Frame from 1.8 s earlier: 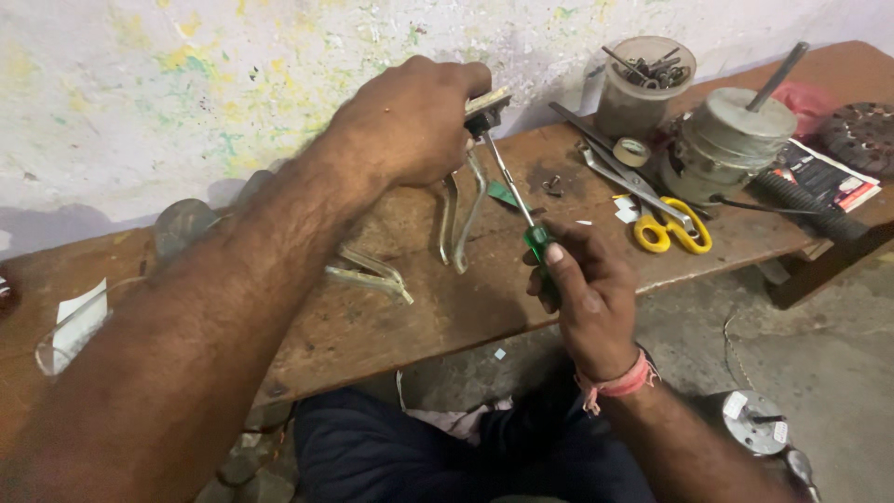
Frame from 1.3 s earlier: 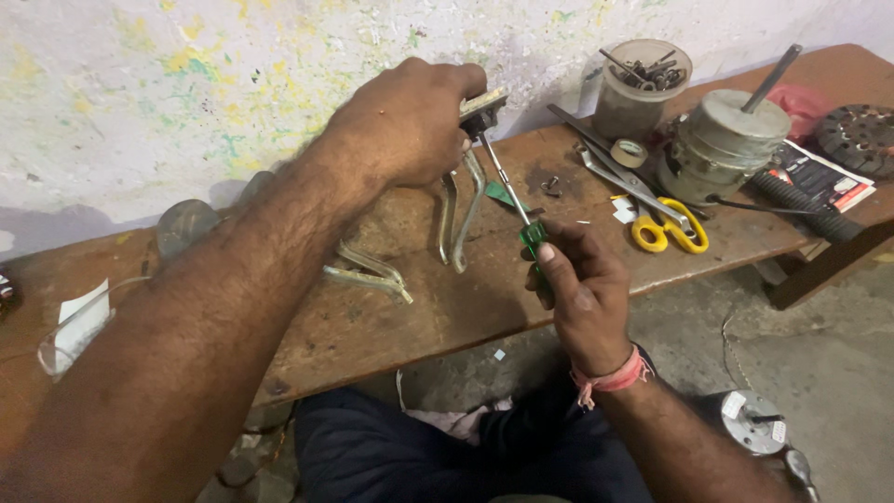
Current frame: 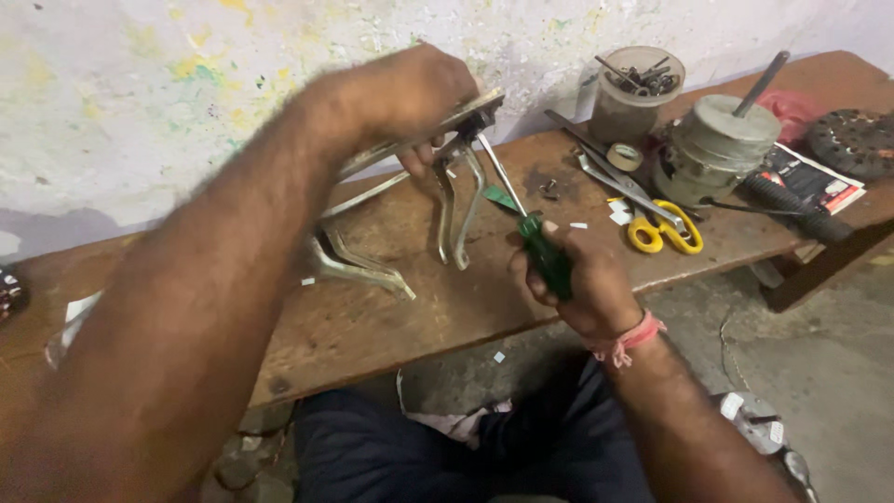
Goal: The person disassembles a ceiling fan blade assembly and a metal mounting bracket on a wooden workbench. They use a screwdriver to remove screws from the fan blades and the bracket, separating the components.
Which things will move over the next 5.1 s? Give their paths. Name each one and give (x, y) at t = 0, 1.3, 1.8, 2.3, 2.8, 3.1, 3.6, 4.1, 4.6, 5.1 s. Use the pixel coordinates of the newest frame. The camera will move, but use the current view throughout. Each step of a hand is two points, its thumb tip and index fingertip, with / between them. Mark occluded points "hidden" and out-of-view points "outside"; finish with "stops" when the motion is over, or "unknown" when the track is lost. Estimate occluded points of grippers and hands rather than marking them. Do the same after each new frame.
left hand: (472, 104)/(472, 120) (466, 114)/(467, 115) (471, 110)/(469, 110) (457, 113)/(455, 121) (456, 113)/(461, 115) (461, 110)/(462, 119) (456, 113)/(463, 120) (462, 112)/(467, 119) (467, 106)/(468, 111) (468, 104)/(460, 116)
right hand: (554, 224)/(519, 242) (529, 238)/(535, 230) (547, 232)/(505, 250) (525, 241)/(534, 236) (530, 245)/(513, 252) (552, 235)/(527, 241) (528, 245)/(518, 248) (542, 231)/(500, 246) (533, 239)/(523, 235) (538, 237)/(533, 235)

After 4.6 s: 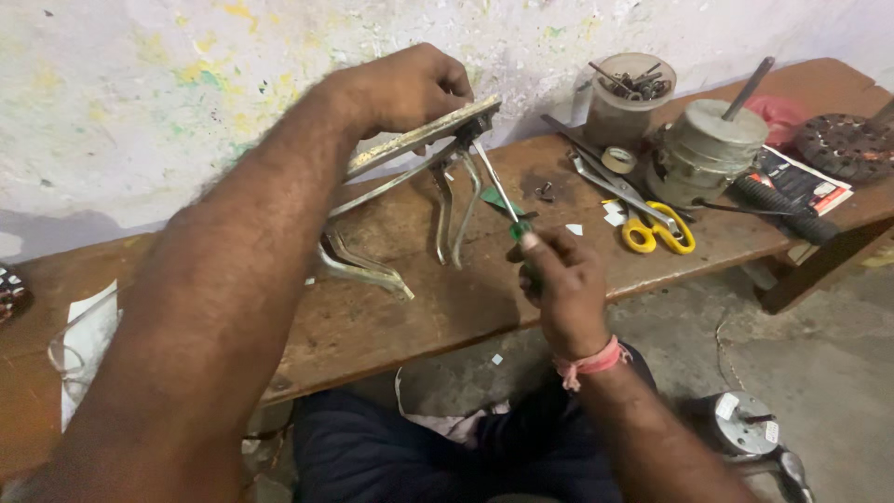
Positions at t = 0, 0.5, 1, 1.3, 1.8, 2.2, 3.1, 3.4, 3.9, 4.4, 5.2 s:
right hand: (531, 240)/(521, 237) (535, 239)/(531, 237) (526, 240)/(529, 238) (542, 239)/(513, 252) (542, 244)/(512, 252) (549, 244)/(516, 249) (543, 240)/(513, 247) (528, 242)/(528, 233) (527, 248)/(523, 243) (534, 245)/(525, 243) (522, 244)/(528, 233)

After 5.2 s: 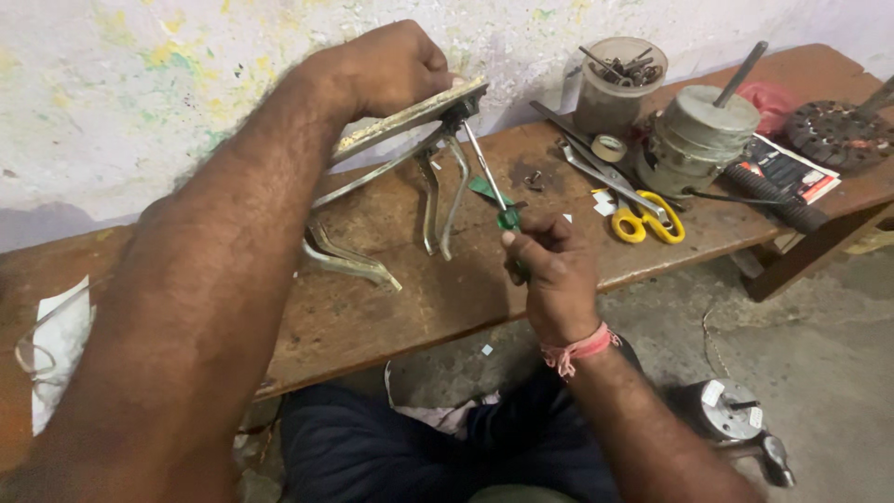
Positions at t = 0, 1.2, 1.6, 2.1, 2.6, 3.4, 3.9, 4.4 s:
green-handled screwdriver: (507, 215) (506, 217) (510, 230) (571, 207) (568, 209) stops
metal fan mounting frame: (381, 138) (382, 140) (380, 143) (380, 143) (380, 143) (339, 174) stops
bent metal bracket leg with black rubber mount: (461, 184) (462, 185) (479, 188) (479, 188) (479, 188) (484, 193) (469, 209) (476, 185)
left hand: (452, 85)/(441, 99) (448, 86)/(431, 93) (461, 44)/(438, 49) (507, 70)/(487, 60) (531, 238)/(532, 215) (460, 136)/(448, 118) (462, 130)/(441, 125) (453, 140)/(443, 129)
right hand: (511, 235)/(517, 223) (538, 226)/(505, 236) (530, 246)/(506, 254) (577, 222)/(579, 199) (572, 224)/(574, 209) (502, 162)/(470, 163) (497, 150)/(480, 159) (499, 154)/(483, 175)

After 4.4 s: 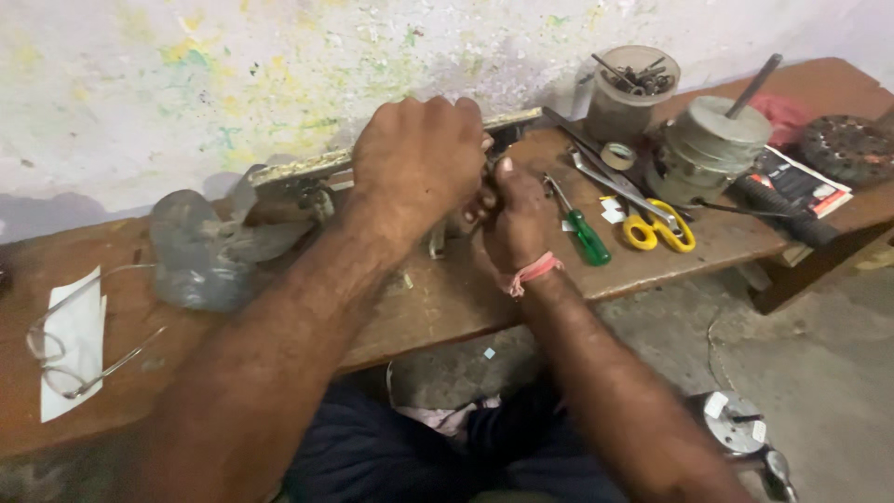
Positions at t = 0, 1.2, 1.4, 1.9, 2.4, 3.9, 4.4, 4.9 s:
metal fan mounting frame: (345, 170) (344, 171) (345, 172) (346, 172) (338, 171) (329, 174) (332, 173) (387, 166)
bent metal bracket leg with black rubber mount: (485, 189) (488, 195) (489, 197) (505, 205) (502, 201) (490, 242) (499, 187) (484, 208)
left hand: (463, 143)/(453, 132) (469, 152)/(454, 132) (468, 157)/(450, 135) (478, 159)/(454, 143) (481, 154)/(446, 137) (460, 147)/(438, 134) (462, 151)/(440, 134) (465, 141)/(479, 100)
right hand: (509, 159)/(492, 179) (502, 169)/(491, 186) (501, 165)/(491, 179) (519, 166)/(498, 191) (512, 171)/(483, 186) (497, 141)/(516, 140) (521, 169)/(533, 149) (491, 173)/(509, 150)

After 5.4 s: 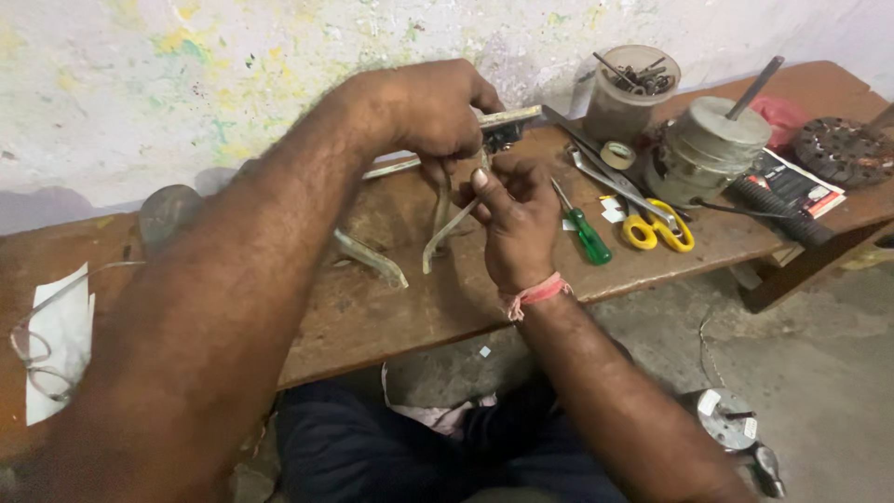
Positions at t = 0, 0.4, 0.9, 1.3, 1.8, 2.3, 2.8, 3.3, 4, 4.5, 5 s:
metal fan mounting frame: (391, 162) (389, 162) (385, 163) (388, 166) (372, 166) (371, 169) (365, 170) (367, 171) (361, 174) (369, 173) (391, 148)
bent metal bracket leg with black rubber mount: (468, 207) (491, 216) (502, 210) (512, 208) (488, 197) (491, 196) (479, 193) (488, 198) (474, 195) (512, 221) (560, 221)
left hand: (467, 145)/(494, 131) (471, 152)/(488, 146) (467, 154)/(484, 144) (469, 156)/(490, 143) (455, 154)/(475, 138) (452, 153)/(472, 128) (446, 155)/(474, 128) (451, 156)/(473, 132) (447, 156)/(472, 130) (448, 135)/(453, 74) (552, 274)/(526, 230)
right hand: (484, 178)/(496, 164) (499, 170)/(492, 167) (512, 157)/(512, 154) (515, 164)/(523, 159) (554, 212)/(561, 204) (555, 191)/(562, 167) (504, 127)/(514, 128) (510, 127)/(494, 124) (501, 158)/(516, 102) (545, 223)/(560, 144) (602, 181)/(595, 131)

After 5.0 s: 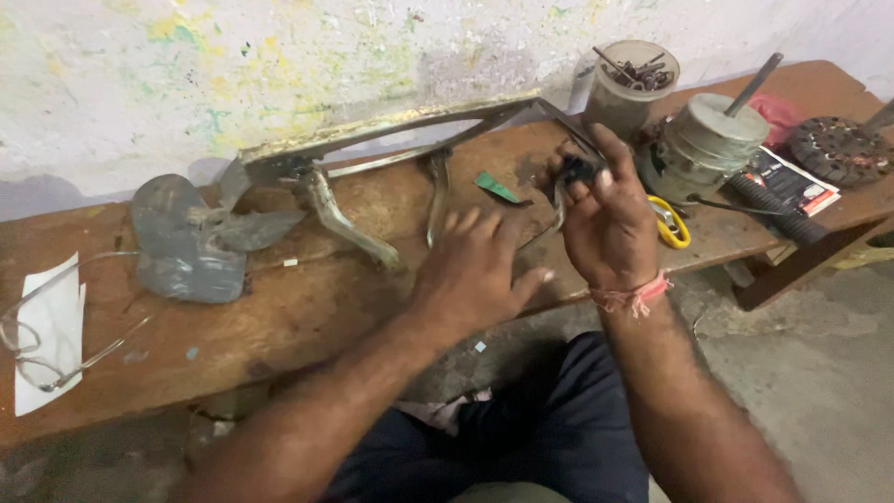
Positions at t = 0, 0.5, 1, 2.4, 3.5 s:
bent metal bracket leg with black rubber mount: (557, 217) (523, 216) (527, 220) (559, 198) (547, 211)
left hand: (549, 270)/(524, 225) (514, 249)/(504, 260) (514, 253)/(522, 267) (534, 220)/(532, 203) (477, 302)/(462, 293)
right hand: (601, 177)/(594, 127) (634, 162)/(599, 141) (609, 160)/(588, 132) (623, 208)/(615, 200) (442, 379)/(443, 370)

